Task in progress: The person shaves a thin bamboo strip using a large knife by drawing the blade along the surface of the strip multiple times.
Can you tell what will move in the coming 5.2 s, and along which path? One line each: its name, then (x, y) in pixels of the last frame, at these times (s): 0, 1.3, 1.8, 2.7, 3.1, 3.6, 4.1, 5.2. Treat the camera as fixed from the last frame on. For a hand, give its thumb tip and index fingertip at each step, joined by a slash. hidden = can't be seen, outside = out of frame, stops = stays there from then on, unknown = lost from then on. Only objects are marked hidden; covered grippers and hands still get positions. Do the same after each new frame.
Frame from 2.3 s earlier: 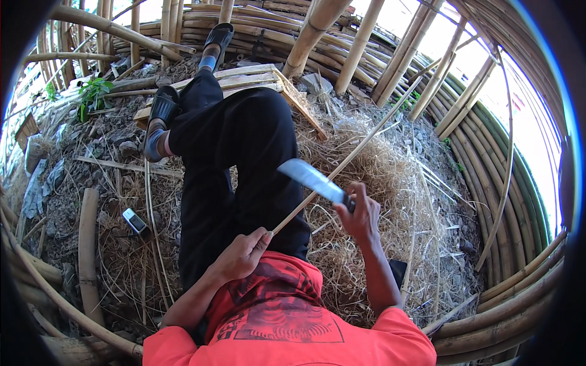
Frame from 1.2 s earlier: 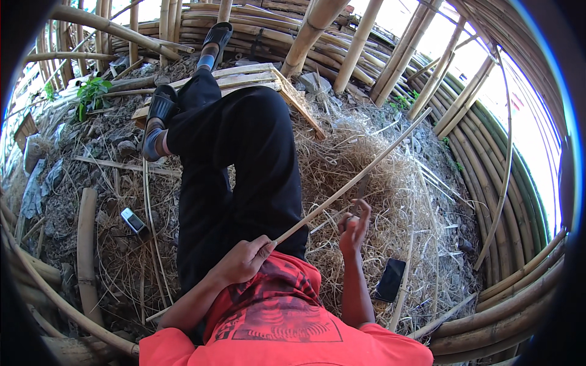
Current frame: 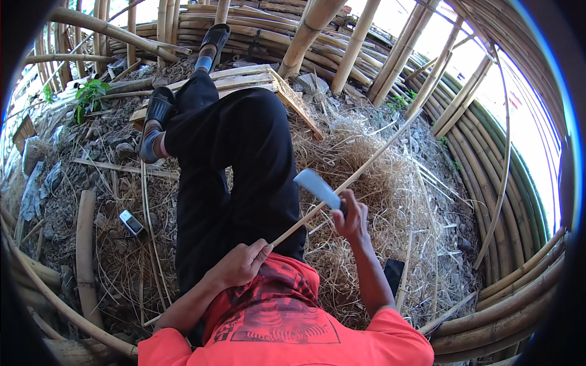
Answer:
large knife with black handle: (323, 191) (324, 197) (362, 166) (421, 130) (432, 171) (405, 143) (420, 127) (418, 126)
thin bamboo strip: (331, 198) (330, 203) (329, 197) (333, 210) (336, 209) (332, 208) (330, 210) (327, 209)
right hand: (327, 207)/(340, 192) (332, 210)/(345, 193) (362, 176)/(372, 172) (419, 144)/(420, 147) (437, 167)/(421, 169) (406, 159)/(408, 154) (423, 145)/(423, 145) (422, 142)/(423, 154)

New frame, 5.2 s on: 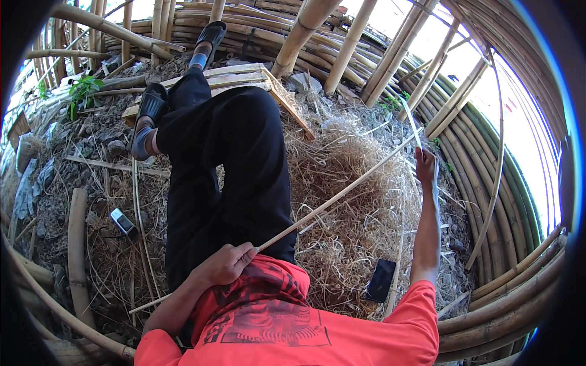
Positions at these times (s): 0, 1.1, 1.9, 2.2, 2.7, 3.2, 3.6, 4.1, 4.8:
right hand: (417, 144)/(419, 155) (419, 141)/(417, 154) (419, 142)/(417, 156) (417, 143)/(418, 159) (419, 140)/(417, 157) (419, 140)/(418, 157) (419, 135)/(418, 153) (421, 134)/(418, 147) (420, 135)/(421, 126)

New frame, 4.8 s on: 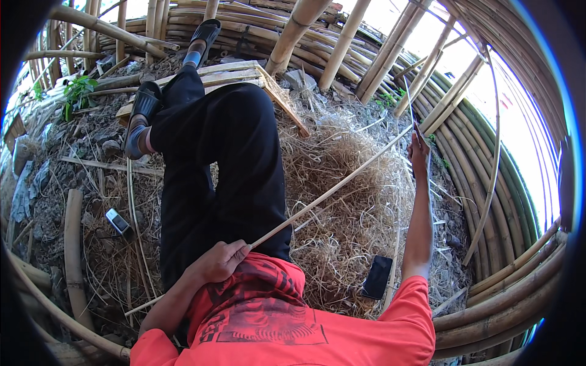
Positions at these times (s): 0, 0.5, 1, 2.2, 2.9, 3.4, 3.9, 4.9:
large knife with black handle: (412, 117) (419, 127) (424, 130) (313, 207) (276, 209) (283, 210) (290, 208) (390, 193)
thin bamboo strip: (312, 205) (313, 206) (315, 206) (313, 177) (319, 190) (319, 191) (319, 191) (310, 190)
left hand: (248, 247)/(245, 253) (248, 246)/(246, 253) (250, 246)/(245, 254) (263, 211)/(266, 218) (277, 221)/(277, 222) (280, 219)/(277, 223) (280, 218)/(280, 220) (258, 229)/(255, 239)
right hand: (414, 131)/(414, 122) (424, 129)/(414, 123) (429, 128)/(420, 122) (307, 220)/(307, 216) (289, 223)/(293, 219) (299, 221)/(303, 217) (311, 218)/(315, 212) (369, 193)/(363, 206)

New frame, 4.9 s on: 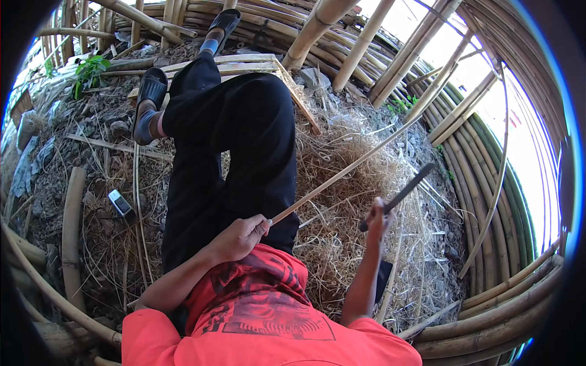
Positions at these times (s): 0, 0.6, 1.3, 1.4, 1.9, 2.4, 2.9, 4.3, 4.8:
large knife with black handle: (398, 198) (270, 225) (281, 214) (353, 176) (270, 215) (263, 220) (295, 204) (284, 215) (327, 187)
left hand: (267, 221)/(263, 231) (277, 228)/(281, 231) (281, 223)/(278, 228) (276, 228)/(269, 240) (279, 223)/(271, 236) (280, 226)/(271, 239) (279, 219)/(272, 236) (278, 225)/(284, 226) (276, 221)/(266, 238)
right hand: (378, 195)/(371, 208) (291, 233)/(293, 224) (313, 212)/(317, 211) (350, 194)/(347, 201) (292, 233)/(294, 227) (288, 232)/(290, 226) (313, 220)/(318, 219) (307, 226)/(311, 218) (336, 204)/(339, 199)

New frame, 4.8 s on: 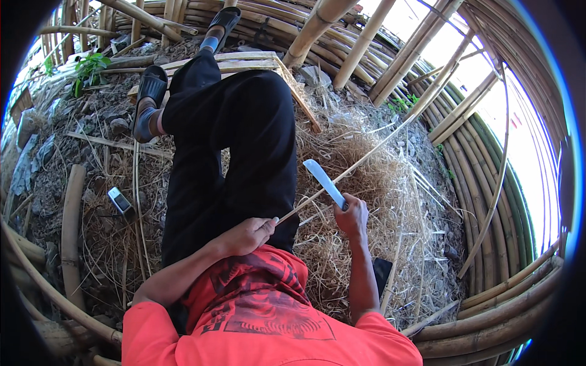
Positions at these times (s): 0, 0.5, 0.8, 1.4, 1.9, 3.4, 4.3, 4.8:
large knife with black handle: (328, 185) (376, 181) (281, 214) (285, 210) (339, 177) (335, 182) (283, 209) (292, 203)
right hand: (337, 202)/(340, 197) (369, 190)/(365, 196) (302, 229)/(309, 224) (311, 219)/(316, 215) (345, 200)/(348, 201) (345, 198)/(348, 199) (305, 224)/(310, 219) (318, 213)/(323, 209)

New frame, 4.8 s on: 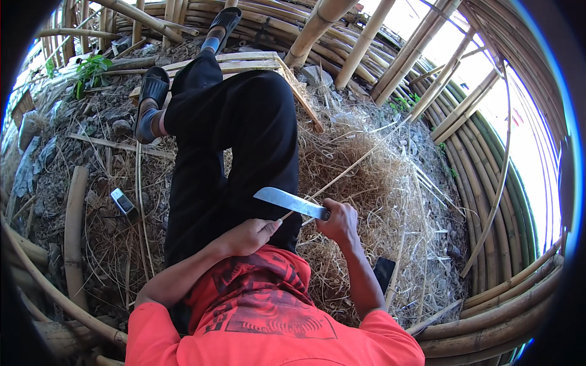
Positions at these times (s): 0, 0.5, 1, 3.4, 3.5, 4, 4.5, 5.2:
large knife with black handle: (294, 203) (340, 170) (355, 169) (311, 191) (287, 195) (285, 201) (346, 159) (383, 156)
thin bamboo strip: (326, 187) (325, 187) (325, 191) (304, 194) (309, 196) (317, 197) (310, 196) (310, 203)
left hand: (279, 220)/(270, 239) (278, 222)/(266, 240) (276, 220)/(266, 241) (267, 226)/(264, 225) (271, 228)/(273, 220) (273, 236)/(273, 223) (265, 240)/(265, 227) (270, 235)/(269, 231)
right hand: (320, 213)/(325, 208) (352, 187)/(354, 188) (359, 190)/(361, 191) (314, 205)/(317, 209) (302, 217)/(312, 219) (309, 215)/(315, 212) (348, 183)/(350, 185) (357, 165)/(357, 174)

